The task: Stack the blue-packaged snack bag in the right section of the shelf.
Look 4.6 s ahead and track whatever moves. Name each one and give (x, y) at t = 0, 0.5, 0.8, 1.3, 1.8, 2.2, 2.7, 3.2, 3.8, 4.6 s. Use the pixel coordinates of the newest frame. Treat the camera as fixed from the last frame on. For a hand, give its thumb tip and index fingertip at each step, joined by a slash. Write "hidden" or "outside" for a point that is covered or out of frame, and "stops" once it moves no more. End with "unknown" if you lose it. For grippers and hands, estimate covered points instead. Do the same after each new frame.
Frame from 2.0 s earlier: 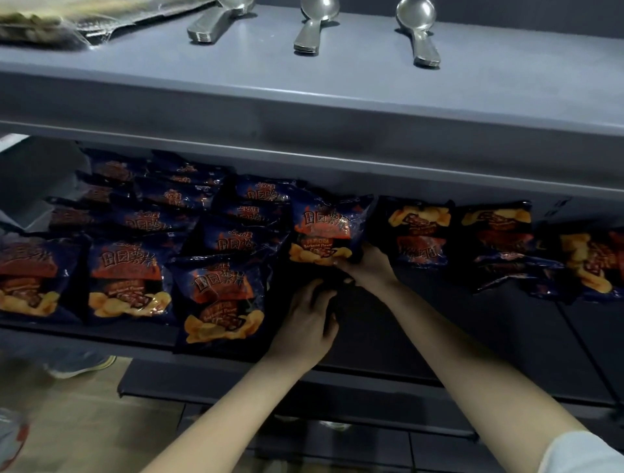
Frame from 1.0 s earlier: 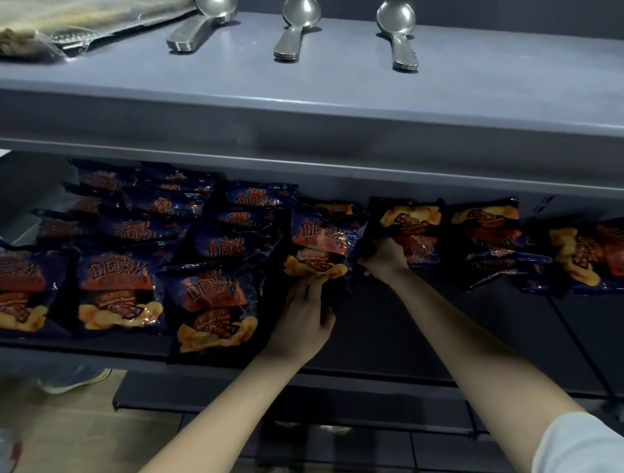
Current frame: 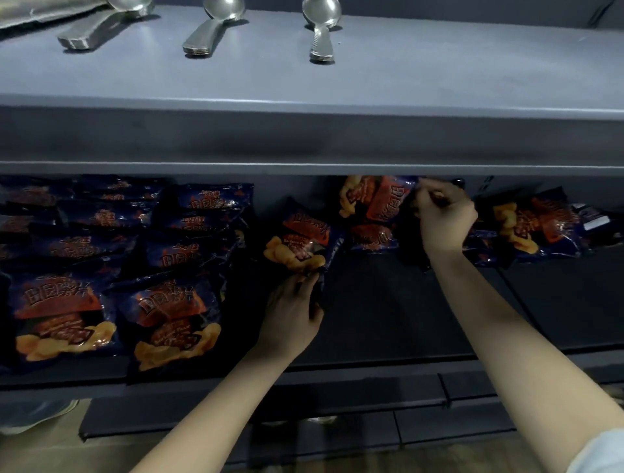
blue snack bag: (302, 242) (286, 223) (286, 215) (290, 211) (292, 204) stops
blue snack bag: (378, 199) (387, 254) (377, 262) (380, 265) (396, 278) (368, 258) (325, 264) (301, 259) (293, 246) (291, 247)
left hand: (318, 301)/(315, 267) (321, 269)/(312, 249) (315, 264)/(308, 247) (315, 237)/(317, 230) (401, 285)/(388, 231) (378, 239)/(337, 229) (323, 268)/(302, 246) (301, 272)/(277, 250) (293, 303)/(271, 271) (383, 299)/(383, 265)
right hand: (422, 190)/(419, 183) (431, 243)/(428, 232) (419, 253)/(416, 243) (421, 251)/(418, 241) (428, 251)/(422, 244) (411, 241)/(434, 205) (340, 269)/(337, 248) (313, 263)/(317, 245) (303, 249)/(318, 233) (428, 247)/(444, 233)

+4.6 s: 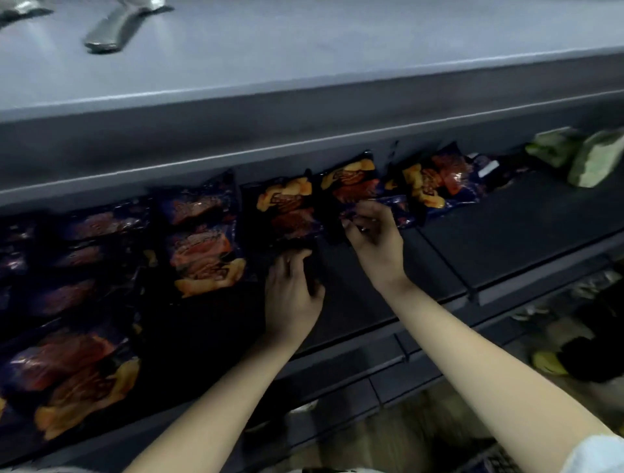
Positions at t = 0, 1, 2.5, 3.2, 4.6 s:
blue snack bag: (351, 179) (387, 170) (381, 317) (229, 400) (206, 289)
left hand: (315, 283)/(308, 251) (378, 195)/(367, 166) (352, 293)/(338, 276) (155, 301)/(137, 275) (277, 354)/(276, 333)
right hand: (344, 224)/(357, 207) (478, 247)/(487, 238) (408, 247)/(391, 222) (239, 360)/(206, 328) (244, 290)/(257, 262)

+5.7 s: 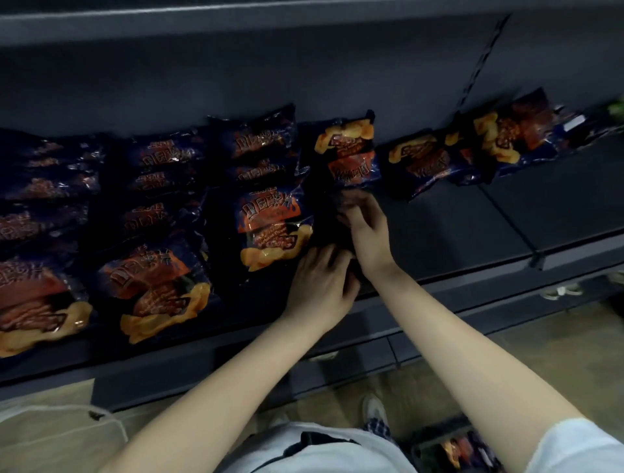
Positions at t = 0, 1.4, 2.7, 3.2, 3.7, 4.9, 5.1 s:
blue snack bag: (346, 152) (359, 183) (297, 145) (301, 141) (325, 174) (321, 251) (320, 261)
blue snack bag: (273, 227) (273, 227) (273, 227) (295, 281) (305, 261) hidden hidden
left hand: (349, 276)/(345, 262) (378, 179)/(328, 125) (311, 167)/(309, 156) (316, 322)/(288, 231) (325, 285)/(274, 223) (300, 306)/(264, 235) (317, 287)/(270, 235)
right hand: (346, 205)/(340, 196) (383, 169)/(346, 131) (333, 159)/(317, 144) (325, 142)/(315, 136) (346, 172)/(339, 169) (346, 260)/(333, 240) (343, 263)/(331, 237)

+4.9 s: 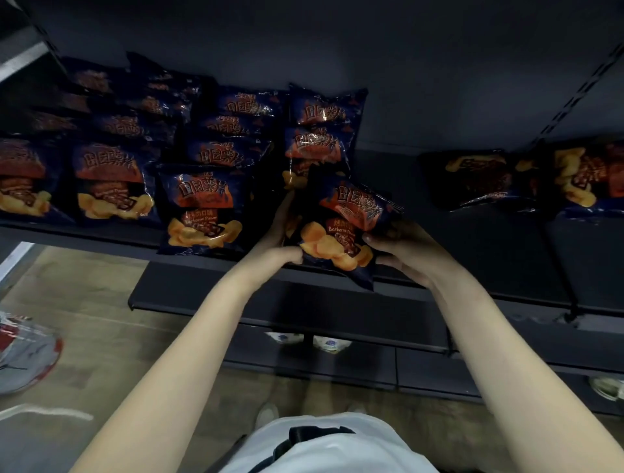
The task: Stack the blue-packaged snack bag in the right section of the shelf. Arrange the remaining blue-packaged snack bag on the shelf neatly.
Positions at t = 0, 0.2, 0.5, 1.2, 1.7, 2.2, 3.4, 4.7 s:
blue snack bag: (343, 226) (337, 234) (328, 188) (315, 204) (309, 204) (311, 204) (320, 209) (320, 209)
blue snack bag: hidden hidden (333, 139) (323, 152) (319, 156) (321, 155) (315, 157) (315, 157)
blue snack bag: (478, 179) (478, 179) (478, 179) (478, 179) (478, 179) (478, 179) (482, 180) (435, 250)
left hand: (303, 258)/(297, 192) (322, 245)/(301, 193) (316, 182)/(294, 141) (304, 198)/(277, 163) (298, 200)/(274, 166) (298, 200)/(272, 168) (465, 209)/(462, 163) (442, 193)/(486, 202)
right hand: (362, 239)/(358, 220) (357, 240)/(356, 216) (350, 197)/(351, 164) (338, 213)/(365, 187) (337, 216)/(364, 190) (334, 214)/(359, 196) (517, 202)/(538, 182) (460, 237)/(450, 215)

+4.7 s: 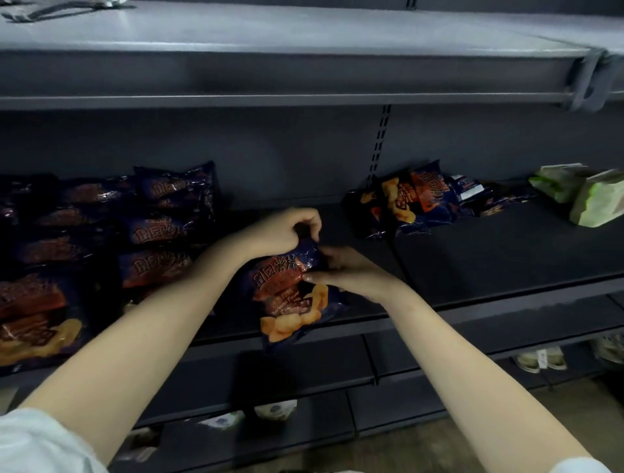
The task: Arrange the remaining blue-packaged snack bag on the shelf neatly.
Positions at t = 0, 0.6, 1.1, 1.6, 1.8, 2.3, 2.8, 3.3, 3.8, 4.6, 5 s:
blue snack bag: (290, 293) (288, 195) (246, 190) (245, 173) stops
blue snack bag: (417, 197) (417, 197) (417, 197) (417, 197) (417, 197) (413, 195) (416, 204) (362, 201) (254, 184) (257, 211) (248, 216)
left hand: (282, 239)/(313, 240) (295, 264)/(302, 246) (293, 289)/(291, 274) (299, 282)/(299, 272) (322, 257)/(323, 242) (410, 232)/(406, 185) (408, 231)/(414, 192) (351, 238)/(351, 193) (285, 230)/(237, 188) (294, 286)/(285, 255) (293, 295)/(286, 266)
right hand: (304, 276)/(298, 256) (305, 202)/(306, 194) (263, 195)/(269, 189) (312, 195)/(310, 182) (352, 189)/(351, 170) (448, 225)/(446, 204) (455, 257)/(456, 234) (373, 204)/(374, 196) (258, 205)/(260, 191) (270, 213)/(275, 199) (261, 216)/(273, 202)

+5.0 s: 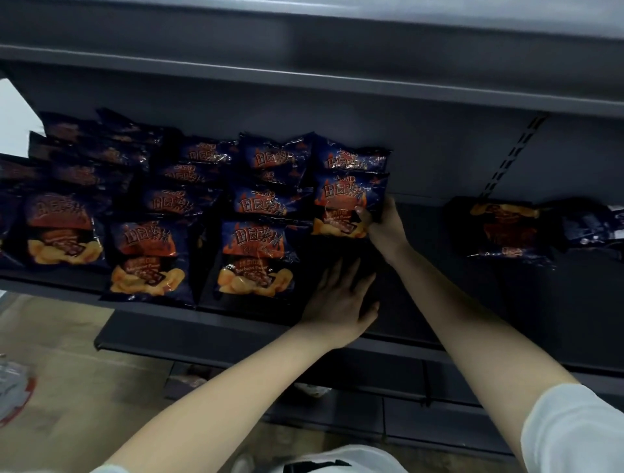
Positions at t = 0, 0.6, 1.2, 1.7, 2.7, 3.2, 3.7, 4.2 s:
blue snack bag: (505, 232) (505, 232) (491, 227) (491, 229) (423, 252) (368, 303) (369, 219) (376, 216)
left hand: (376, 300)/(373, 266) (380, 295)/(378, 263) (458, 288)/(468, 254) (455, 270)/(459, 239) (439, 239)/(426, 225) (398, 294)/(400, 243) (384, 175)/(361, 128) (385, 224)/(360, 187)
right hand: (358, 207)/(372, 194) (387, 204)/(412, 189) (476, 272)/(501, 235) (500, 258)/(503, 244) (455, 282)/(445, 288) (396, 282)/(391, 221) (407, 234)/(407, 212) (407, 245)/(413, 228)

